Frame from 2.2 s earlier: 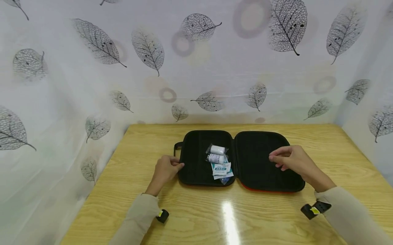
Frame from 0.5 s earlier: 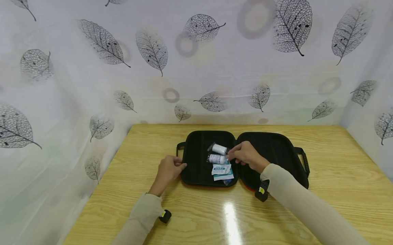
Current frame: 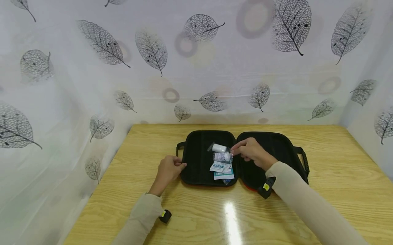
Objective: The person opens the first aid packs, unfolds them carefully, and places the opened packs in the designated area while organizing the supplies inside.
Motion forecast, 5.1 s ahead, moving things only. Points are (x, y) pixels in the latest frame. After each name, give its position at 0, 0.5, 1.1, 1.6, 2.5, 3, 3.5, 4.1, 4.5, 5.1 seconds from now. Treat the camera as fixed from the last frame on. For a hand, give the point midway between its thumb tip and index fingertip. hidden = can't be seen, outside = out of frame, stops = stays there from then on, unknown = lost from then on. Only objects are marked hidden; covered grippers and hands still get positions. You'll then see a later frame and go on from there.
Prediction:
wrapped bandage roll with printed label: (222, 157) (237, 145) (267, 138) (283, 140) (284, 145) (280, 144) (279, 144) (277, 143) (278, 143) (274, 144)
right hand: (232, 151) (247, 141) (279, 136) (298, 138) (294, 145) (289, 145) (287, 146) (283, 146) (282, 143) (276, 144)

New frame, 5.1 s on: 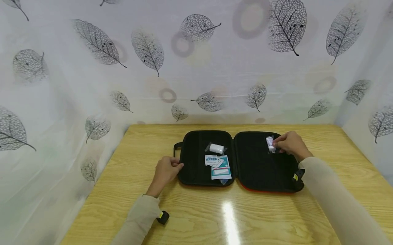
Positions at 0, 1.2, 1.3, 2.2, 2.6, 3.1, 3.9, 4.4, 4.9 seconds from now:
wrapped bandage roll with printed label: (271, 144) (260, 144) stops
wrapped plain white gauze roll: (216, 148) (216, 148) (216, 148) (216, 148) (216, 148) (217, 149) (214, 148) (214, 147) (227, 138)
right hand: (273, 144) (272, 148) (271, 147) (243, 141) (231, 144) (225, 147) (222, 151) (223, 150) (236, 142)

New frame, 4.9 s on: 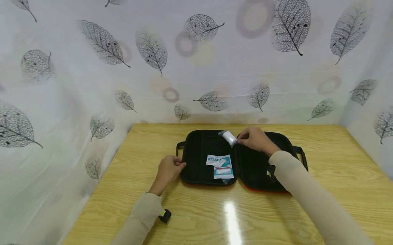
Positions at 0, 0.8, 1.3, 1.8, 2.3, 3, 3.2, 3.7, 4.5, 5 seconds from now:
wrapped plain white gauze roll: (230, 137) (270, 139) (285, 144) (285, 148) (284, 151) (279, 150) (278, 150) (275, 151) (264, 150) (264, 150)
right hand: (238, 142) (279, 143) (294, 149) (294, 155) (293, 151) (282, 149) (280, 149) (276, 149) (273, 152) (273, 148)

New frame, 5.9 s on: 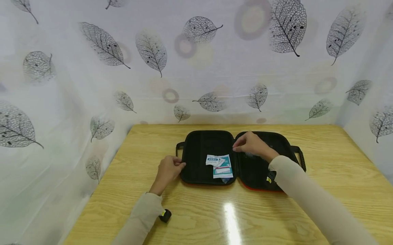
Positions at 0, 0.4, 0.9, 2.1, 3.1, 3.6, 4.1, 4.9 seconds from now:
small white and blue wipe packet: (212, 160) (212, 160) (213, 160) (229, 146) (277, 148) (287, 153) (282, 159) (269, 163)
right hand: (234, 149) (222, 154) (218, 156) (235, 145) (285, 148) (296, 154) (290, 160) (278, 165)

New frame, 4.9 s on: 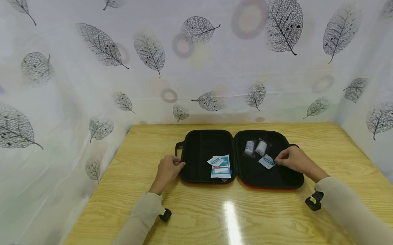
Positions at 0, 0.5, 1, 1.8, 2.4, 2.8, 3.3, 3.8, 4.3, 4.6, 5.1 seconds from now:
small white and blue wipe packet: (216, 161) (216, 161) (216, 161) (216, 161) (216, 161) (216, 162) (216, 161) (203, 148) (196, 142) stops
left hand: (183, 162) (183, 162) (183, 162) (200, 160) (206, 162) (208, 163) (207, 161) (195, 148) (188, 144) stops
right hand: (277, 163) (276, 162) (289, 157) (297, 164) stops

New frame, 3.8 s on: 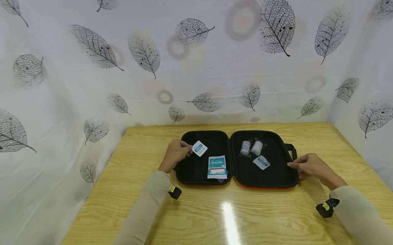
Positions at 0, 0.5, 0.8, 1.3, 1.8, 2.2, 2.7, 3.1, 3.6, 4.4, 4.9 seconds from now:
small white and blue wipe packet: (200, 148) (192, 143) (190, 142) (189, 144) (191, 146) (197, 148) (204, 149) stops
left hand: (191, 149) (184, 145) (183, 145) (182, 146) (185, 147) (188, 151) (193, 153) (194, 155) (206, 169) (210, 169) (212, 169)

